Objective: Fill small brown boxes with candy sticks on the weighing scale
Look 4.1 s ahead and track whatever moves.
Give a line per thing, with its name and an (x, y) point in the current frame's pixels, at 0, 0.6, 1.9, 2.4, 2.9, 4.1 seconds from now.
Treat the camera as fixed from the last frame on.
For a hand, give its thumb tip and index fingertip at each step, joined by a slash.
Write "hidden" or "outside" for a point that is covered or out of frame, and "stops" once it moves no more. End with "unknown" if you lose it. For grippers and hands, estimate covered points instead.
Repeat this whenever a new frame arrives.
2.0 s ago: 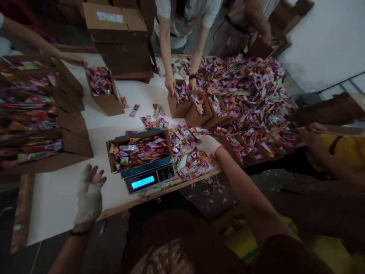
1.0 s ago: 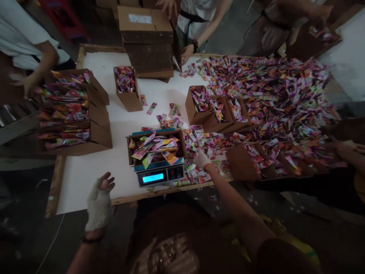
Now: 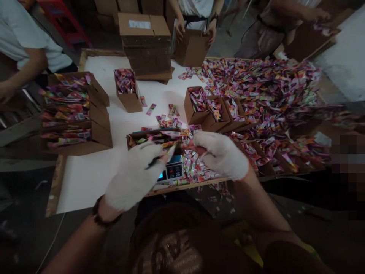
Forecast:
small brown box of candy sticks: (154, 142) (154, 142) hidden hidden hidden (70, 140)
small brown box of candy sticks: (196, 105) (196, 105) (195, 102) (184, 112) (151, 147) (156, 144)
bunch of wrapped candy sticks: (191, 145) (181, 125) hidden hidden hidden hidden
right hand: (197, 148)/(190, 151) (184, 139)/(175, 133) (189, 113)/(189, 112) (198, 127)/(197, 129) (172, 149)/(168, 152) (213, 144)/(204, 136)

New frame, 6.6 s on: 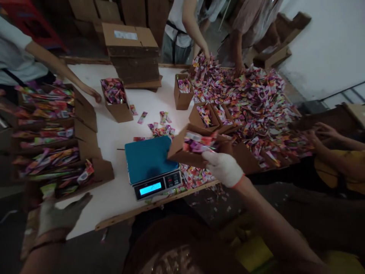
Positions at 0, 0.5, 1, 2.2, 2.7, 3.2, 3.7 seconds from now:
small brown box of candy sticks: (197, 148) (151, 160) (153, 165) stops
bunch of purple candy sticks: hidden hidden hidden hidden (194, 147) (179, 150) (224, 140)
right hand: (205, 161)/(199, 161) (165, 165)/(158, 163) (184, 176)/(186, 158) (180, 148)/(177, 138) (195, 157)/(191, 154) (171, 166)/(168, 162) (197, 153)/(192, 147)

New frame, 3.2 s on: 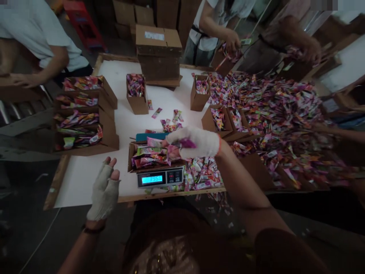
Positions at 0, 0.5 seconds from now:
bunch of purple candy sticks: (181, 142) (227, 138)
left hand: (119, 167)/(116, 159) (132, 154)/(131, 143)
right hand: (171, 156)/(169, 152) (196, 146)/(195, 141)

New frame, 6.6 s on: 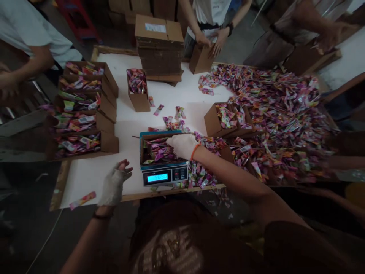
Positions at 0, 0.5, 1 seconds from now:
left hand: (124, 162)/(124, 162) (132, 156)/(131, 150) unknown
right hand: (174, 147)/(167, 144) (225, 157)/(218, 156) (166, 157)/(157, 151)

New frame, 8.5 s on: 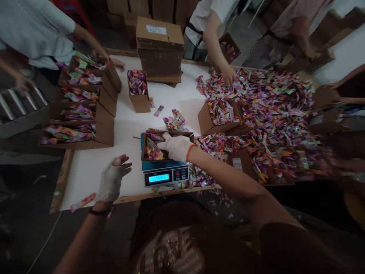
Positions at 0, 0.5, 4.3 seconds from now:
left hand: (123, 157)/(124, 157) (138, 149)/(136, 145) (122, 156)/(120, 150)
right hand: (169, 149)/(160, 148) (229, 146)/(218, 148) (230, 140)/(230, 137)

